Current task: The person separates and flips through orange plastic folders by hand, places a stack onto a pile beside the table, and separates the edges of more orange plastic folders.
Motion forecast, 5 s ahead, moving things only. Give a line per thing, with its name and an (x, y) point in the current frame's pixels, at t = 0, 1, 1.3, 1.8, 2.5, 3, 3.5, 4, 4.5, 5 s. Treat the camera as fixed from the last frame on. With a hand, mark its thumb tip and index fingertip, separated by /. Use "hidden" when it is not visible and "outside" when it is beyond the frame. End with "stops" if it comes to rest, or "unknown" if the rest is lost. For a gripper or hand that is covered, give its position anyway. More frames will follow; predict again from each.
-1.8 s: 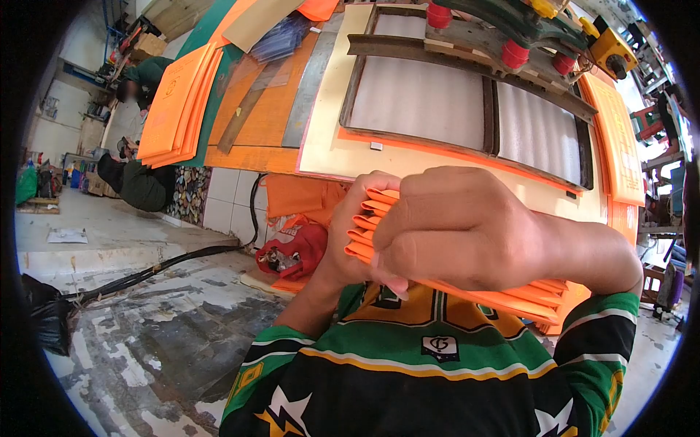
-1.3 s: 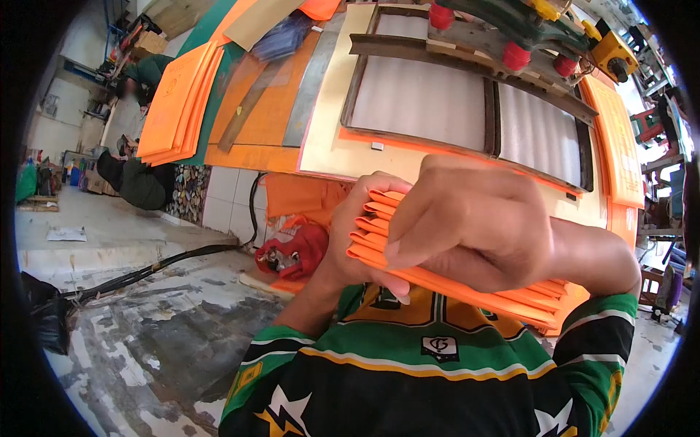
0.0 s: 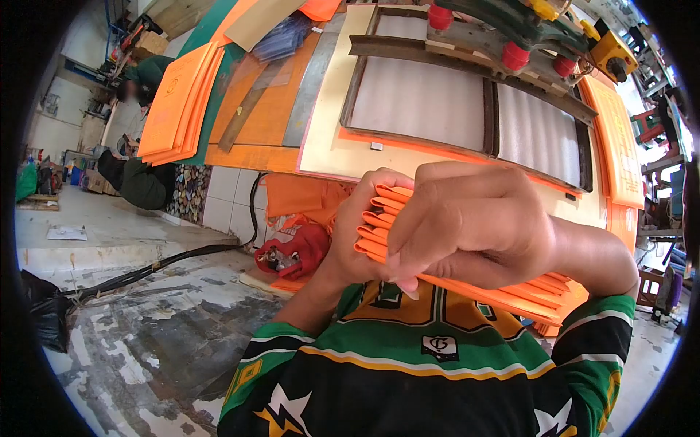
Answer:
stack of orange plastic folders: (470, 287) (482, 291) (485, 290) (451, 247) (445, 249) (442, 245) (431, 241) (422, 230) (461, 235) (386, 206)
left hand: (420, 301)/(407, 184) (424, 287)/(399, 179) (426, 289)/(401, 181) (374, 290)/(374, 173) (368, 198)/(385, 172) (366, 198)/(383, 175) (348, 195)/(370, 179) (328, 185)/(346, 177) (349, 193)/(365, 162) (280, 219)/(294, 171)
right hand: (412, 271)/(415, 270) (414, 276)/(410, 265) (417, 276)/(414, 264) (656, 135)/(660, 125) (633, 187)/(629, 189) (625, 184)/(625, 190) (630, 192)/(629, 192) (627, 186)/(616, 186) (566, 212)/(528, 215) (572, 192)/(528, 199)

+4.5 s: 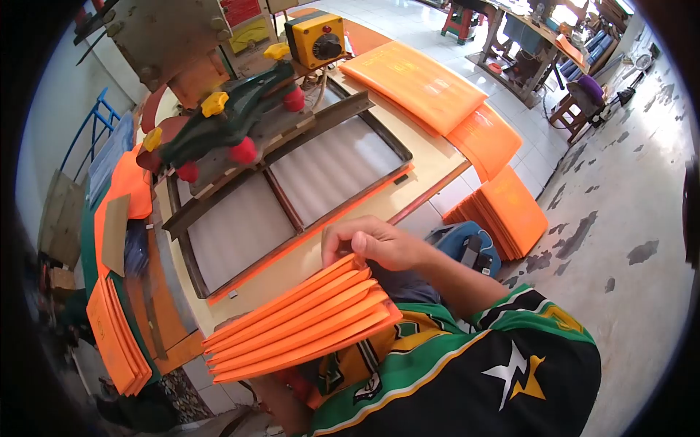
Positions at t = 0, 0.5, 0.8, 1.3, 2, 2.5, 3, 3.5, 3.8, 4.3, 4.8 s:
stack of orange plastic folders: (303, 322) (272, 326) (238, 355) (228, 382) (211, 324) (234, 322) (270, 327) (266, 325) (274, 304) (288, 300) (278, 297)
left hand: (228, 347)/(221, 320) (217, 386)/(200, 351) (208, 394)/(187, 356) (211, 389)/(189, 346) (223, 384)/(207, 333) (284, 351)/(319, 310) outside/(225, 427) (266, 364)/(207, 311) (257, 354)/(201, 313) (258, 371)/(195, 319) (239, 361)/(196, 318)
right hand: (347, 242)/(336, 264) (355, 207)/(334, 246) (365, 211)/(325, 243) (326, 382)/(274, 310) (307, 354)/(283, 288) (324, 338)/(296, 263) (340, 317)/(310, 273) (317, 330)/(284, 278) (360, 301)/(301, 227) (357, 324)/(315, 218) (330, 313)/(311, 237)

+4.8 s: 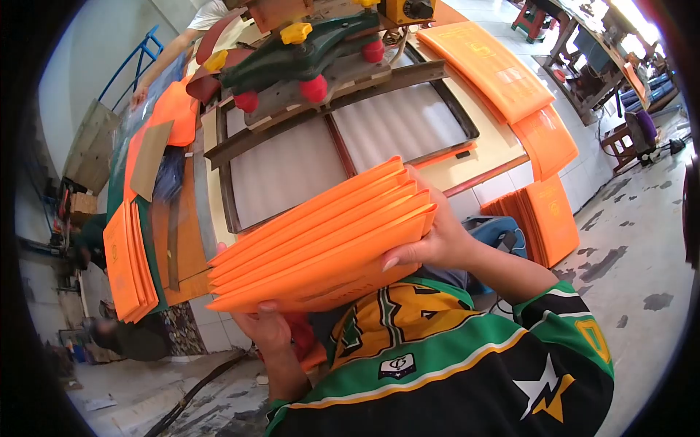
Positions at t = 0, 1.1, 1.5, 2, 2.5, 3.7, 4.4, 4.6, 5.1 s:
stack of orange plastic folders: (326, 243) (335, 237) (334, 235) (335, 232) stops
right hand: (380, 270)/(376, 187) (408, 166)/(403, 162) (412, 157)/(408, 149) (408, 181)/(403, 164) (393, 182)/(401, 168) (440, 129)/(434, 149) (436, 150)/(445, 167) (473, 123)/(464, 114) (511, 97)/(515, 96)

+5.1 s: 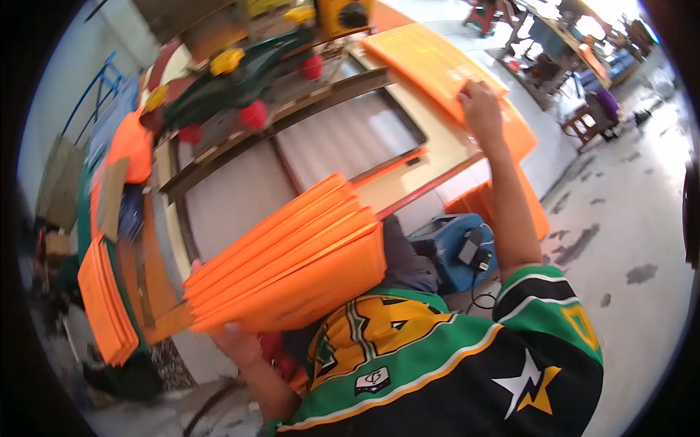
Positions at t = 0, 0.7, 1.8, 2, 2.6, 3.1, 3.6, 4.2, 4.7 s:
stack of orange plastic folders: (293, 260) (279, 269) (287, 261) (285, 260) (280, 255) stops
left hand: (225, 326)/(194, 269) (242, 316)/(197, 272) (229, 334)/(184, 277) (221, 335)/(179, 273) (221, 330)/(177, 272) stops
right hand: (460, 95)/(465, 94) (433, 71)/(430, 63) (364, 176)/(359, 162) (392, 175)/(391, 161) (363, 233)/(368, 213) (356, 238)/(365, 225) (353, 241)/(366, 233) (355, 219)/(361, 205) (353, 227)/(358, 218)

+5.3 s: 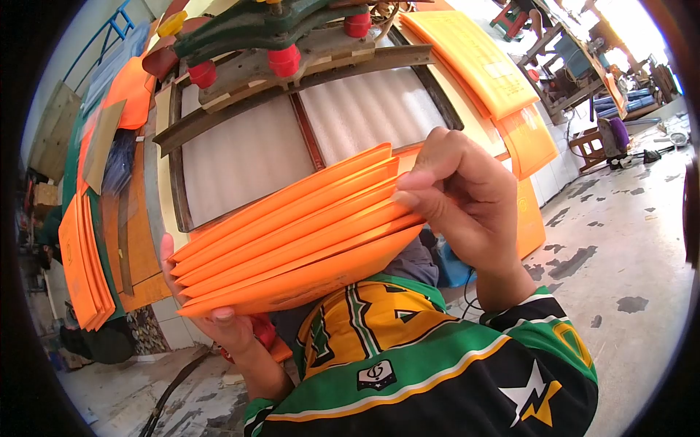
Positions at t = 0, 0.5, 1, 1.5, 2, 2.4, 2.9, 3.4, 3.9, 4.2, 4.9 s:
right hand: (402, 196)/(413, 189) (407, 173)/(417, 162) (399, 183)/(409, 172) (399, 174)/(406, 168) (405, 148)/(412, 143) (393, 160)/(404, 155) (394, 150)/(406, 143) (384, 152)/(397, 149) (395, 129)/(409, 128) (390, 141)/(405, 137) (393, 131)/(407, 126)

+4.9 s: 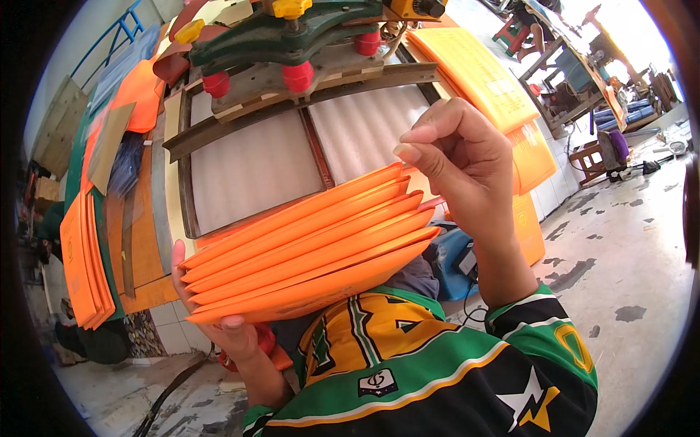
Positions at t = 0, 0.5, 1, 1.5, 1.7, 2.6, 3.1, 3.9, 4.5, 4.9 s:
stack of orange plastic folders: (315, 246) (314, 245) (315, 245) (291, 258) (292, 261) (267, 308) (269, 304) (268, 295) (264, 291) (275, 296)
left hand: (233, 326)/(176, 250) (230, 325)/(173, 250) (231, 323)/(172, 251) (241, 322)/(191, 243) (251, 314)/(213, 248) (256, 306)/(215, 250) (260, 305)/(223, 250) (261, 308)/(222, 250) (259, 310)/(217, 247) (265, 311)/(220, 248)
right hand: (403, 150)/(416, 146) (403, 137)/(416, 135) (388, 141)/(399, 140) (402, 113)/(410, 106) (319, 144)/(329, 131) (177, 313)/(176, 296) (177, 308)/(176, 296) (182, 293)/(184, 282) (179, 282)/(185, 274) (188, 284)/(191, 277)

